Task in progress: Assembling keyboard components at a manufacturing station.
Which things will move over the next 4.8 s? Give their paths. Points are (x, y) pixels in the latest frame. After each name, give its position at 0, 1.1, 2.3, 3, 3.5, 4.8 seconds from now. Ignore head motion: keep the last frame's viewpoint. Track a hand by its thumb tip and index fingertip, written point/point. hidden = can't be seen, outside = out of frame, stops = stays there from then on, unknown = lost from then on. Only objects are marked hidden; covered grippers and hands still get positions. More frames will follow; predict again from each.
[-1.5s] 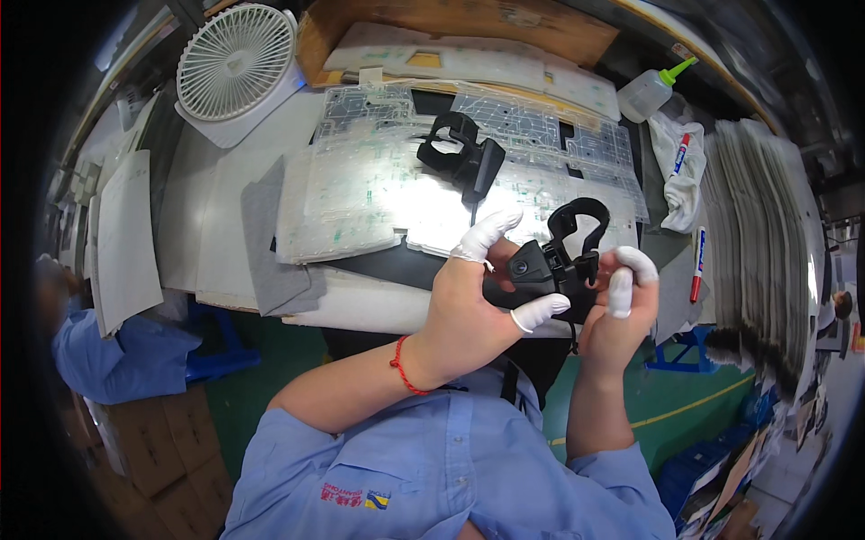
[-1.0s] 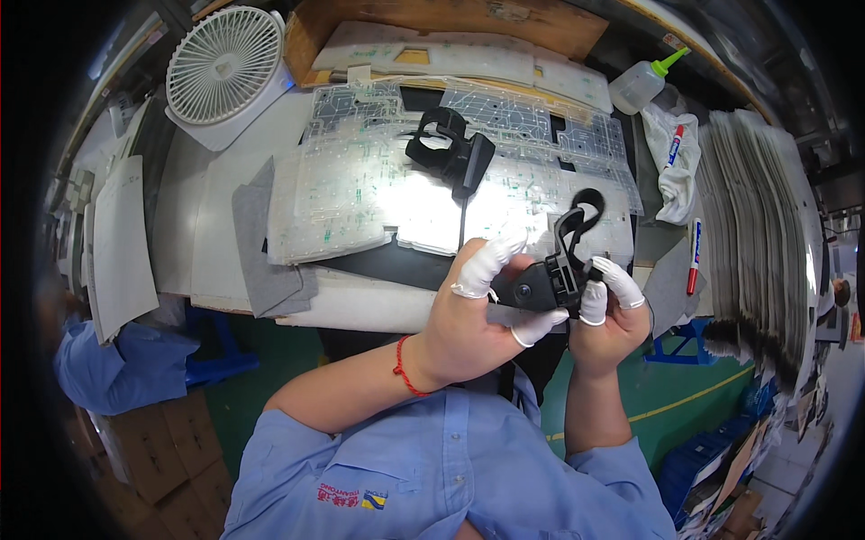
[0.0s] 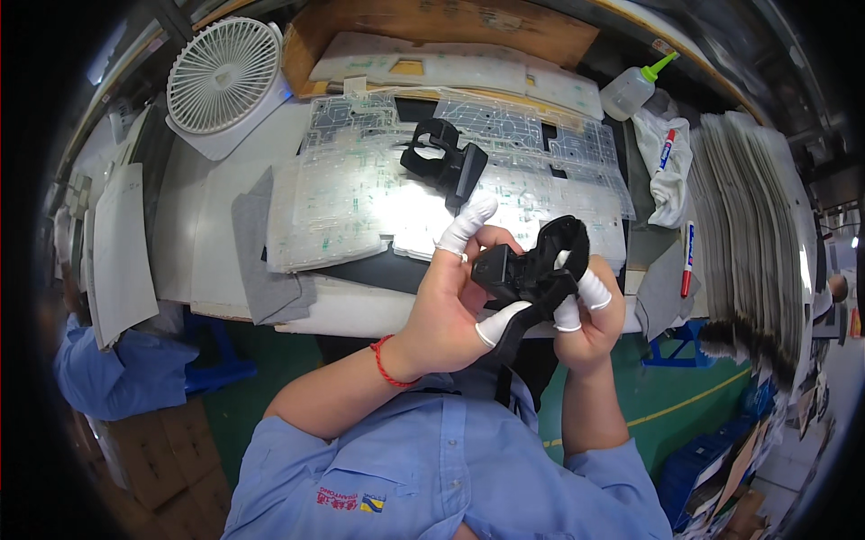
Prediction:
black wrist camera with strap: (530, 273) (534, 283) (538, 301) (565, 278) (564, 261) (656, 265)
left hand: (525, 318)/(486, 199) (534, 324)/(520, 225) (548, 333)/(551, 262) (562, 296)/(557, 206) (567, 286)/(560, 223) (591, 287)/(597, 243)
right hand: (564, 290)/(565, 256) (561, 270)/(584, 198) (504, 232)/(602, 79) (621, 55)/(549, 34) (541, 103)/(580, 34) (629, 112)/(604, 103)

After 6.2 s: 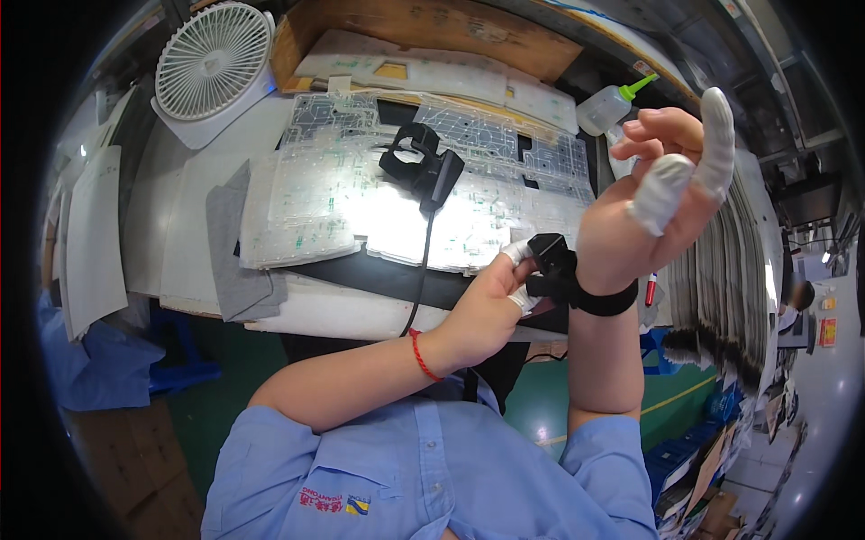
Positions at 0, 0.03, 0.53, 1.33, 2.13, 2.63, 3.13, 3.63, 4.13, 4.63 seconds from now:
black wrist camera with strap: (558, 270) (558, 270) (558, 275) (598, 270) (570, 262) (572, 268) (567, 265) (565, 273) (573, 271) (574, 274)
left hand: (548, 289)/(552, 246) (548, 290)/(553, 246) (543, 290)/(544, 254) (573, 356)/(582, 281) (560, 300)/(561, 240) (553, 282)/(515, 204) (567, 284)/(550, 228) (584, 332)/(572, 244) (545, 286)/(540, 224) (579, 303)/(587, 252)
right hand: (669, 164)/(697, 93) (650, 165)/(697, 92) (602, 139)/(628, 95) (608, 124)/(590, 114) (558, 117)/(584, 75) (609, 108)/(621, 88) (627, 122)/(615, 99) (585, 111)/(614, 81) (618, 109)/(623, 87) (617, 108)/(596, 93)

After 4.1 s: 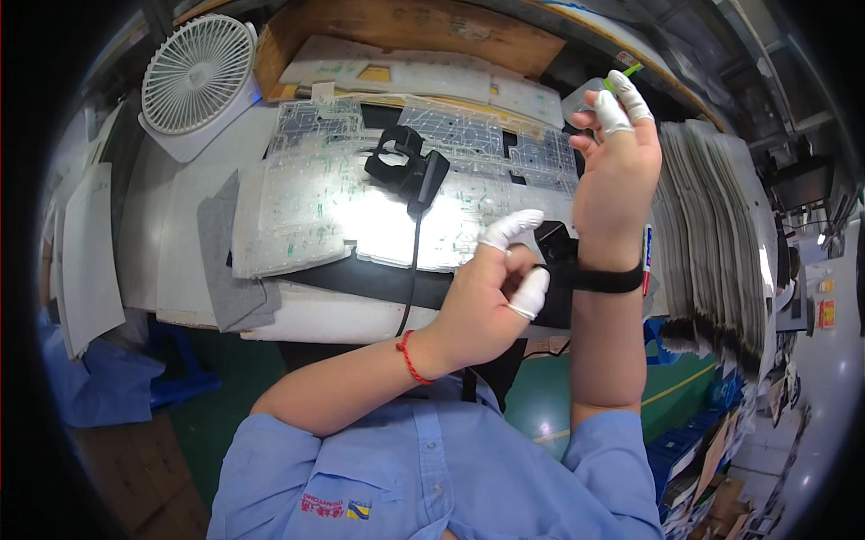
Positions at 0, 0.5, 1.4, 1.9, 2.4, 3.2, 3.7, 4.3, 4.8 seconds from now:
black wrist camera with strap: (565, 266) (565, 268) (571, 275) (564, 262) (565, 264) (544, 261) (559, 275) (518, 262) (538, 300)
black wrist camera with strap: (407, 166) (407, 166) (407, 166) (407, 166) (407, 166) (407, 166) (407, 166) (415, 164) (440, 187)
left hand: (537, 281)/(530, 220) (572, 297)/(578, 246) (569, 314)/(577, 270) (549, 281)/(539, 231) (564, 293)/(534, 209) (556, 260)/(537, 218) (549, 288)/(531, 226) (394, 202)/(411, 175) (366, 206)/(367, 167)
right hand: (604, 102)/(608, 80) (603, 100)/(581, 87) (594, 97)/(566, 86) (590, 96)/(610, 69) (609, 100)/(596, 82) (501, 125)/(513, 71) (576, 106)/(579, 70) (418, 178)/(418, 134) (465, 217)/(455, 154)

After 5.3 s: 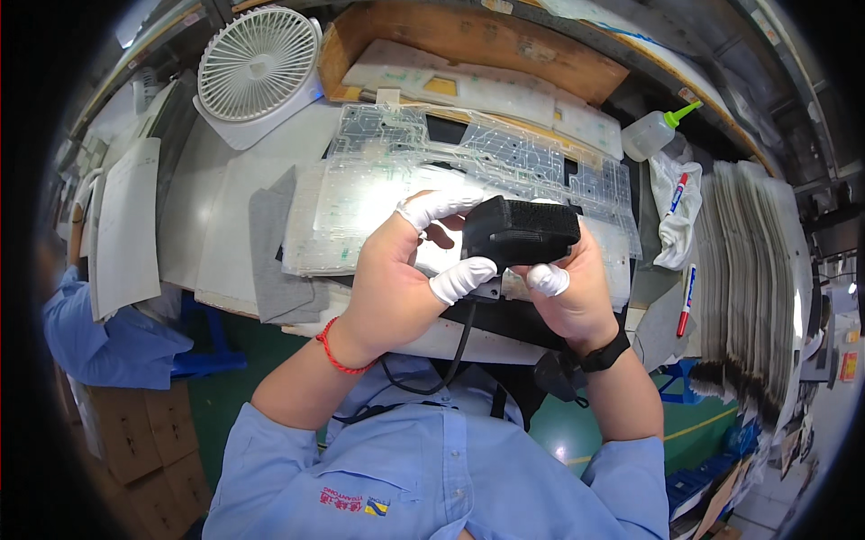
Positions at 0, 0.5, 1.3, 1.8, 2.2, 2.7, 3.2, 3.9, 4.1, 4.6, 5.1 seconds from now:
black wrist camera with strap: (565, 371) (547, 378) (545, 374) (541, 378) (541, 380) (543, 382) (537, 382) (527, 382) (535, 385) (548, 388) (541, 390)
black wrist camera with strap: (516, 234) (517, 254) (517, 268) (504, 278) (502, 277) (512, 282) (490, 277) (490, 272) (491, 276) (494, 274) (504, 292)
left hand: (490, 274)/(472, 202) (488, 283)/(474, 216) (459, 279)/(464, 232) (486, 316)/(482, 247) (462, 282)/(481, 243) (428, 252)/(454, 245) (467, 276)/(473, 255) (445, 261)/(448, 246) (471, 268)/(473, 250) (431, 249)/(433, 233) (510, 316)/(515, 261)
right hand: (529, 277)/(522, 211) (522, 298)/(528, 234) (513, 303)/(539, 254) (505, 305)/(528, 260) (509, 310)/(531, 261) (513, 319)/(547, 271) (491, 301)/(506, 268) (546, 276)/(543, 262) (504, 289)/(503, 259) (574, 271)/(587, 252) (563, 270)/(562, 227)

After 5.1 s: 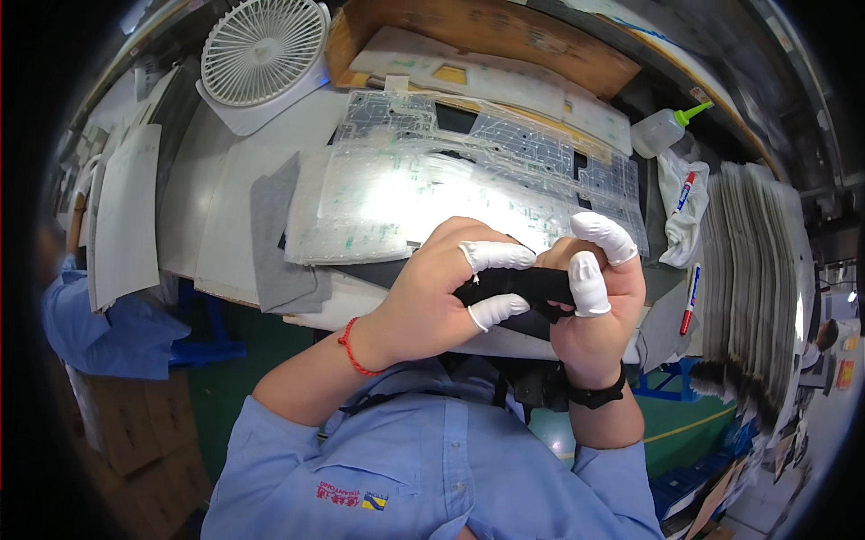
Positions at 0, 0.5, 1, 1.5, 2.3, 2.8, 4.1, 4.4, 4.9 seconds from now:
black wrist camera with strap: (549, 386) (548, 394) (534, 400) (540, 392) (540, 391) (538, 400) (515, 416) (522, 413) (502, 411)
black wrist camera with strap: (514, 286) (512, 278) (513, 273) (509, 275) (516, 278) (518, 270) (468, 231) (471, 252) (435, 267)
left hand: (518, 310)/(524, 255) (495, 309)/(486, 253) (495, 332)/(515, 308) (497, 274)/(493, 242) (495, 289)/(515, 224) (508, 313)/(528, 262) (484, 196)/(380, 52) (547, 221)/(367, 42) outside
right hand: (574, 265)/(574, 221) (603, 252)/(593, 202) (510, 305)/(540, 252) (537, 286)/(554, 236) (524, 288)/(543, 225) (499, 304)/(508, 245) (476, 273)/(461, 245) (475, 290)/(463, 257) (430, 303)/(418, 272)

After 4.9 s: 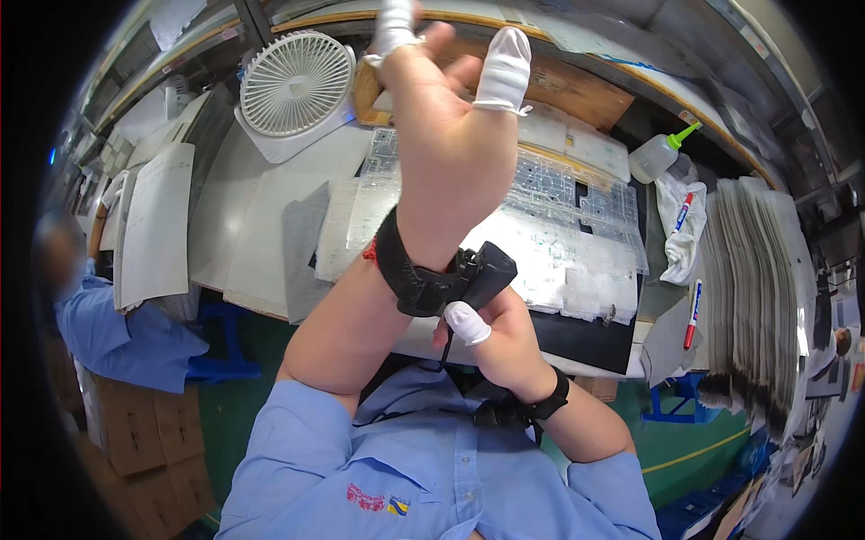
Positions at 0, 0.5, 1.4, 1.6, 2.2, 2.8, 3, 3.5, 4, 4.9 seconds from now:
black wrist camera with strap: (511, 409) (509, 402) (493, 417) (485, 424) (482, 424) (507, 417) (500, 419) (544, 386) (484, 408) (605, 292)
black wrist camera with strap: (453, 281) (446, 270) (441, 273) (435, 270) (405, 272) (351, 266) (331, 279) (350, 286) (371, 312) (429, 364)
left hand: (510, 54)/(413, 2) (573, 62)/outside (473, 47)/(467, 16) (527, 85)/(527, 49) (523, 97)/(519, 66) (423, 73)/(455, 72) (375, 54)/(413, 44) (375, 67)/(405, 34) (527, 264)/(565, 166) (599, 320)/(607, 256)
right hand: (448, 310)/(437, 286) (446, 307)/(451, 290) (442, 301)/(431, 288) (439, 291)/(426, 284) (424, 299)/(430, 268) (466, 284)/(451, 258) (437, 312)/(429, 276) (518, 260)/(523, 215) (391, 328)/(402, 285) (652, 125)/(682, 101)

